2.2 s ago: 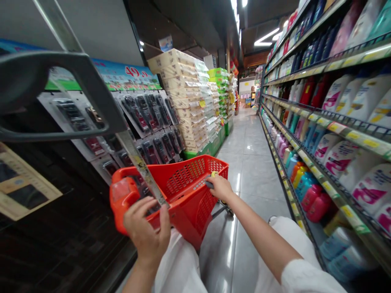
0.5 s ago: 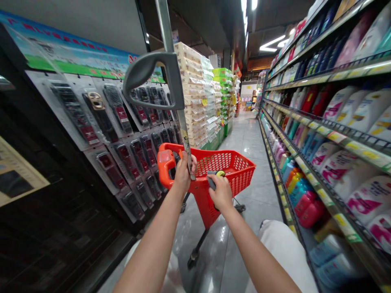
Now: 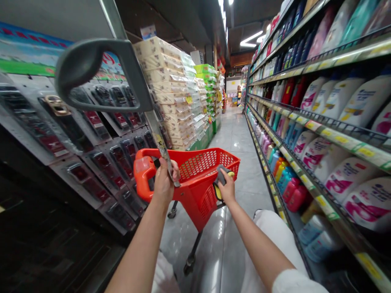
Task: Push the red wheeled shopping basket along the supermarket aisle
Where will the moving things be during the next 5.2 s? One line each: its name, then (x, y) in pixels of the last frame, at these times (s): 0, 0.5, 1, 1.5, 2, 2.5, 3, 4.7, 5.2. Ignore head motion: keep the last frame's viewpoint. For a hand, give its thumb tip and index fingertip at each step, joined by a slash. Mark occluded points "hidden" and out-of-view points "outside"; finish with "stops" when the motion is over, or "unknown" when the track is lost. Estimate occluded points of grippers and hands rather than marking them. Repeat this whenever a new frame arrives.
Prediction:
small red wheeled shopping basket: (193, 179) (192, 178) (193, 178) (191, 180) (194, 178) (193, 177) (193, 178) (196, 173) (199, 174)
grey and yellow cleaning cloth: (221, 179) (220, 183) (199, 190) (199, 190) (226, 183) (204, 191) hidden (212, 210) (216, 207)
left hand: (162, 158)/(177, 170) (166, 155)/(179, 170) (164, 157)/(178, 170) (162, 158)/(177, 171) (162, 158)/(178, 170) (164, 157)/(179, 170) (166, 156)/(181, 170) (171, 153)/(184, 167) (170, 152)/(184, 167)
right hand: (222, 182)/(222, 170) (220, 181)/(220, 173) (197, 199)/(192, 186) (197, 199)/(189, 186) (225, 180)/(227, 172) (201, 190)/(207, 179) unknown

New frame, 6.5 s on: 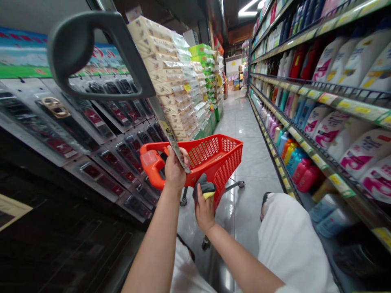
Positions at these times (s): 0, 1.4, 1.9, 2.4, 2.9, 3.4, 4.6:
grey and yellow cleaning cloth: (205, 188) (211, 200) (226, 190) (222, 190) (218, 190) (212, 182) (191, 180)
left hand: (170, 144)/(186, 155) (169, 142)/(187, 154) (169, 141)/(187, 155) (169, 142)/(186, 156) (170, 143)/(187, 155) (170, 143)/(186, 155) (170, 147)/(180, 150)
right hand: (198, 198)/(198, 184) (204, 210)/(208, 193) (224, 191)/(228, 180) unknown

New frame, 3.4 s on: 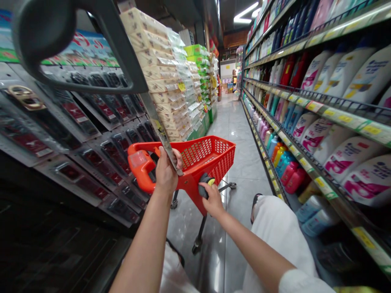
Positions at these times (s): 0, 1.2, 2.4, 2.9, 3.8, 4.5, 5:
small red wheeled shopping basket: (190, 165) (187, 171) (185, 178) (187, 178) (190, 174) (189, 172) (192, 166)
grey and yellow cleaning cloth: (205, 186) (184, 184) outside (116, 78) (180, 168) (199, 181) (207, 182)
left hand: (162, 144)/(180, 157) (162, 149)/(173, 152) (159, 146)/(170, 152) (163, 147)/(173, 153) (164, 147)/(172, 151) (172, 150)/(176, 153) (155, 149)/(161, 156)
right hand: (207, 196)/(201, 182) (181, 192)/(179, 175) (83, 46)/(26, 13) (129, 105)/(103, 101) (188, 181)/(171, 180) (195, 193)/(191, 177) (202, 191)/(205, 174)

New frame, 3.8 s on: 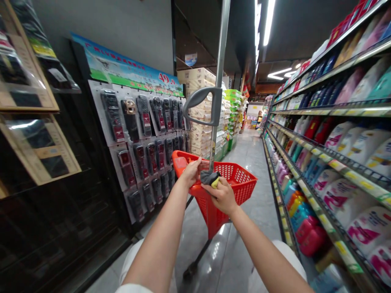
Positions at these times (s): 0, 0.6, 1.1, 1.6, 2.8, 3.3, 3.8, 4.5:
small red wheeled shopping basket: (216, 186) (218, 183) (218, 180) (217, 177) (217, 177) (211, 176) stops
grey and yellow cleaning cloth: (210, 178) (220, 195) (225, 200) (226, 196) (240, 180) (236, 179) (233, 189) (232, 200)
left hand: (202, 158)/(208, 164) (212, 162)/(211, 166) (198, 158)/(197, 164) (203, 167)/(200, 176) (221, 171)/(219, 177) (191, 160)/(190, 163) unknown
right hand: (213, 191)/(202, 185) (214, 204)/(215, 189) (218, 207)/(225, 192) (218, 199)/(227, 186) (237, 191)/(231, 177) (233, 190)/(228, 176) (231, 194)/(238, 180) (232, 201)/(238, 190)

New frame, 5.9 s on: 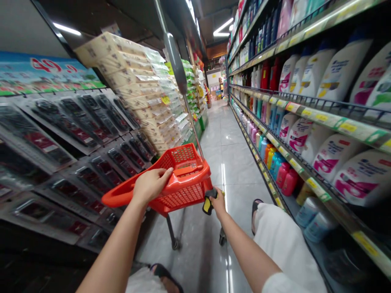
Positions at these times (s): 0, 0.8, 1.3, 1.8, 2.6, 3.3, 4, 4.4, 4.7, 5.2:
small red wheeled shopping basket: (174, 180) (175, 183) (170, 185) (169, 188) (168, 191) (164, 189) (163, 188) (170, 184) (171, 185) (168, 187)
grey and yellow cleaning cloth: (210, 200) (218, 176) (198, 166) (203, 161) (209, 156) (197, 168) (211, 156) (216, 148) (213, 144) (195, 171)
left hand: (172, 169)/(169, 176) (177, 166)/(174, 176) (172, 164)/(171, 174) (149, 172)/(154, 177) (144, 190)/(146, 202) (149, 184)/(154, 194) (146, 186)/(151, 194) (146, 188)/(149, 197) (148, 187)/(152, 197) (146, 185)/(155, 193)
right hand: (211, 197)/(212, 187) (218, 172)/(218, 156) (198, 178)/(191, 170) (199, 173)/(194, 166) (204, 168)/(198, 157) (193, 185)/(189, 164) (211, 157)/(203, 148) (202, 151)/(202, 149) (207, 148)/(209, 140) (191, 183)/(188, 170)

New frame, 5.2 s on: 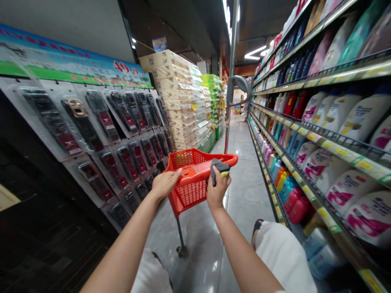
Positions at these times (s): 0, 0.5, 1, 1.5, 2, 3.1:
small red wheeled shopping basket: (194, 177) (194, 176) (196, 175) (197, 175) (197, 175) (200, 169)
grey and yellow cleaning cloth: (219, 169) (190, 179) (236, 160) (235, 155) (191, 184) (221, 173)
left hand: (181, 170)/(182, 179) (178, 164)/(185, 179) (185, 172)/(184, 181) (184, 170)/(183, 180) (180, 167)/(181, 178) (204, 170)/(200, 160)
right hand: (214, 178)/(213, 167) (191, 191)/(183, 182) (233, 159)/(229, 154) (234, 153)/(231, 149) (193, 196)/(182, 186) (223, 169)/(227, 162)

